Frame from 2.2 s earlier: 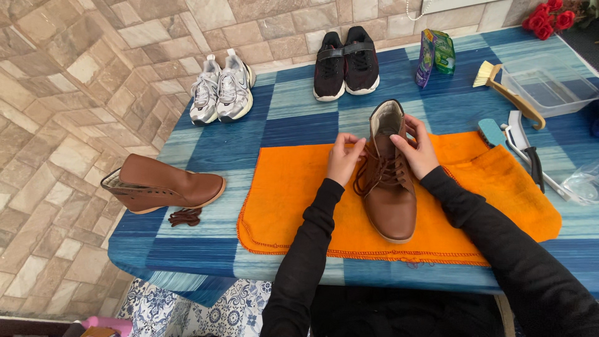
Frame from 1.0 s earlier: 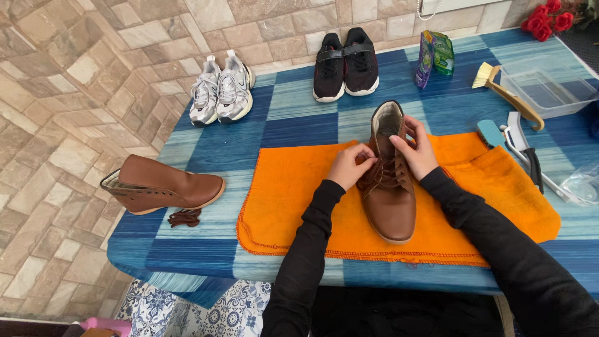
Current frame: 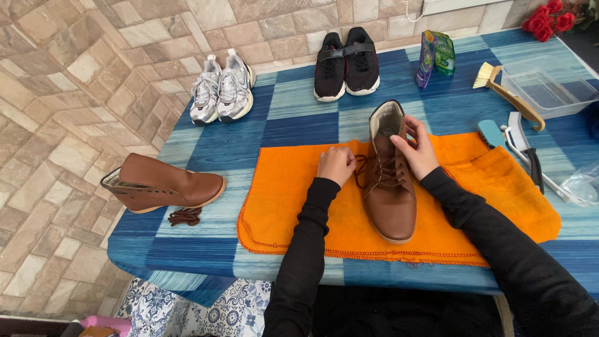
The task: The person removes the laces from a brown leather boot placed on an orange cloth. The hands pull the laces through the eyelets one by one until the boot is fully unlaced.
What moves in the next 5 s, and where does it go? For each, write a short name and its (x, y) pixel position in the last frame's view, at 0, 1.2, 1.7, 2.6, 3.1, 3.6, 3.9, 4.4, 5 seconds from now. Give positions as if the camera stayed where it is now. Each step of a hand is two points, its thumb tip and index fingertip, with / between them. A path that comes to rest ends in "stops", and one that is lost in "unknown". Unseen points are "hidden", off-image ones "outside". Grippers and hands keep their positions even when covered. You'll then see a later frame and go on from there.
dark brown shoelace: (372, 168) (381, 171) (379, 167) (386, 171) (386, 172) (361, 164) (390, 172) (386, 174) (393, 173)
left hand: (354, 163)/(351, 162) (381, 167)/(371, 168) (366, 143)/(357, 141) (397, 172)/(390, 168) (399, 165)/(388, 169) (409, 179)/(404, 182) (404, 171)/(377, 174) (389, 155)/(385, 157) (415, 180)/(397, 162)
right hand: (390, 135)/(403, 115) (391, 135)/(404, 114) (390, 135)/(404, 115) (405, 124)/(399, 127) (405, 124)/(399, 125) (397, 130)/(402, 112) stops

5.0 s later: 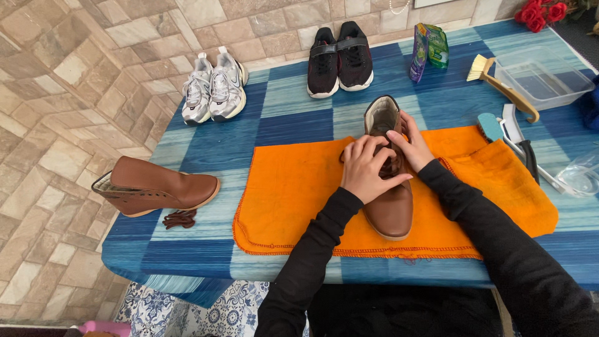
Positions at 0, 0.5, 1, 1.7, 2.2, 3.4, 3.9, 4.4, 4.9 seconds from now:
dark brown shoelace: (387, 169) (381, 170) (382, 168) (375, 167) (370, 170) (365, 171) (372, 176) stops
left hand: (409, 175)/(391, 158) (383, 148)/(378, 153) (391, 159)/(385, 143) (367, 135)/(370, 146) (354, 136)/(347, 150) (355, 151)/(355, 155) (402, 170)/(395, 178) (353, 148)/(350, 147) (380, 162)/(367, 165)

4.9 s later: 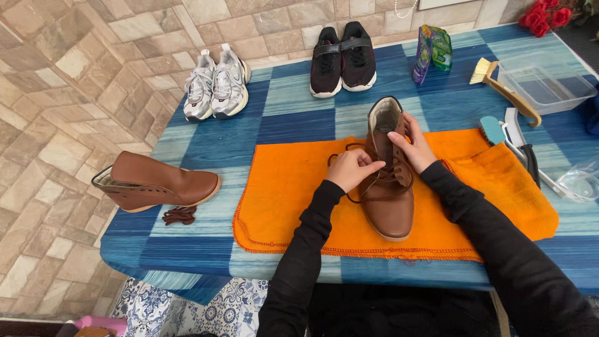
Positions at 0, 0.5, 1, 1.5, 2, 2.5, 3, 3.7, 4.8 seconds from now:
dark brown shoelace: (373, 176) (372, 174) (372, 175) (372, 175) (372, 175) (370, 173) (363, 168) (358, 167) (358, 173)
left hand: (382, 163)/(369, 166) (376, 167)/(374, 166) (380, 159)/(368, 165) (370, 157)/(366, 155) (375, 166)/(369, 159) (369, 146)/(365, 148) (338, 127)/(338, 133) (314, 127)/(315, 148) (339, 141)/(343, 131)

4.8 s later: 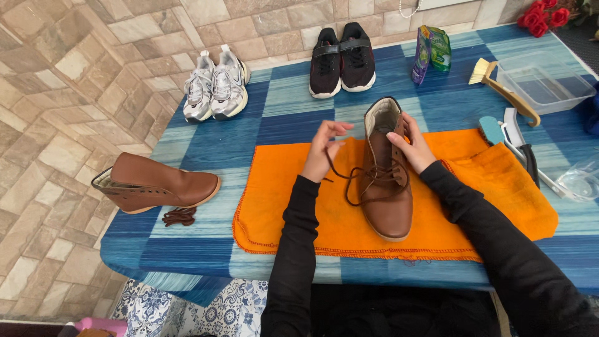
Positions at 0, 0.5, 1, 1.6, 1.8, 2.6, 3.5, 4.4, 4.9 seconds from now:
dark brown shoelace: (358, 174) (355, 175) (333, 169) (352, 171) (333, 170) (334, 172) (335, 169) (350, 171) (355, 172)
left hand: (339, 143)/(343, 133) (347, 146)/(346, 141) (391, 165)/(383, 168) (343, 136)/(338, 139) (400, 167)/(384, 161) (408, 177)/(388, 167) (398, 168)/(380, 164) (334, 127)/(336, 134) (377, 155)/(371, 158)

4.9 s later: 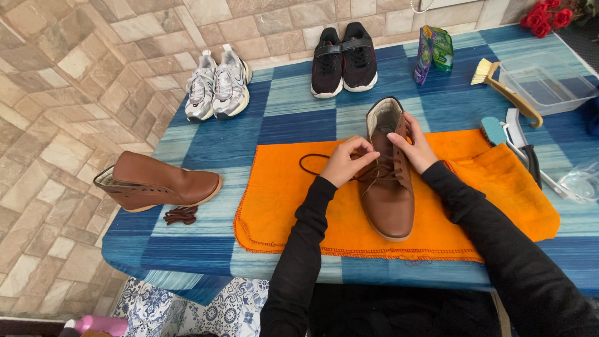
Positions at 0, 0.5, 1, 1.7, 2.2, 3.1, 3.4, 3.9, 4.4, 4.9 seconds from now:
dark brown shoelace: (356, 170) (359, 171) (360, 169) (350, 150) (344, 159) (337, 159) (347, 162) (341, 161) (351, 164) (351, 163)
left hand: (378, 153)/(372, 156) (373, 142)/(372, 151) (380, 177)/(366, 169) (335, 132)/(332, 136) (364, 172)/(366, 170) (373, 171)/(370, 167) (359, 166)/(356, 176) (367, 175)/(364, 175) (340, 167)/(333, 166) (370, 171)/(366, 166)

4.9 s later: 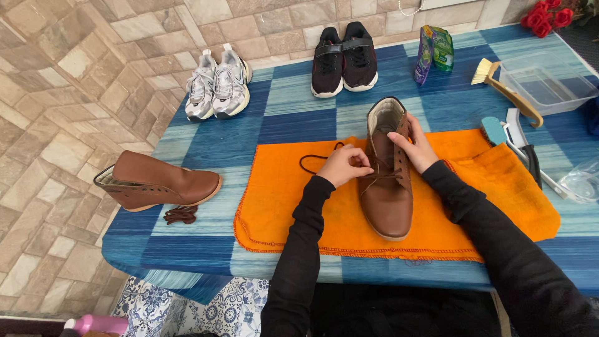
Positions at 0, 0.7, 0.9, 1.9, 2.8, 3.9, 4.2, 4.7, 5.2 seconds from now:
dark brown shoelace: (352, 162) (351, 165) (354, 164) (353, 167) (350, 171) (333, 166) stops
left hand: (371, 171)/(367, 165) (339, 166)/(335, 169) (355, 166)/(349, 161) (358, 157)/(354, 156) (365, 172)/(358, 172) (403, 168)/(387, 166) (399, 172)/(389, 171) (381, 161)/(375, 176) (417, 179)/(389, 169)

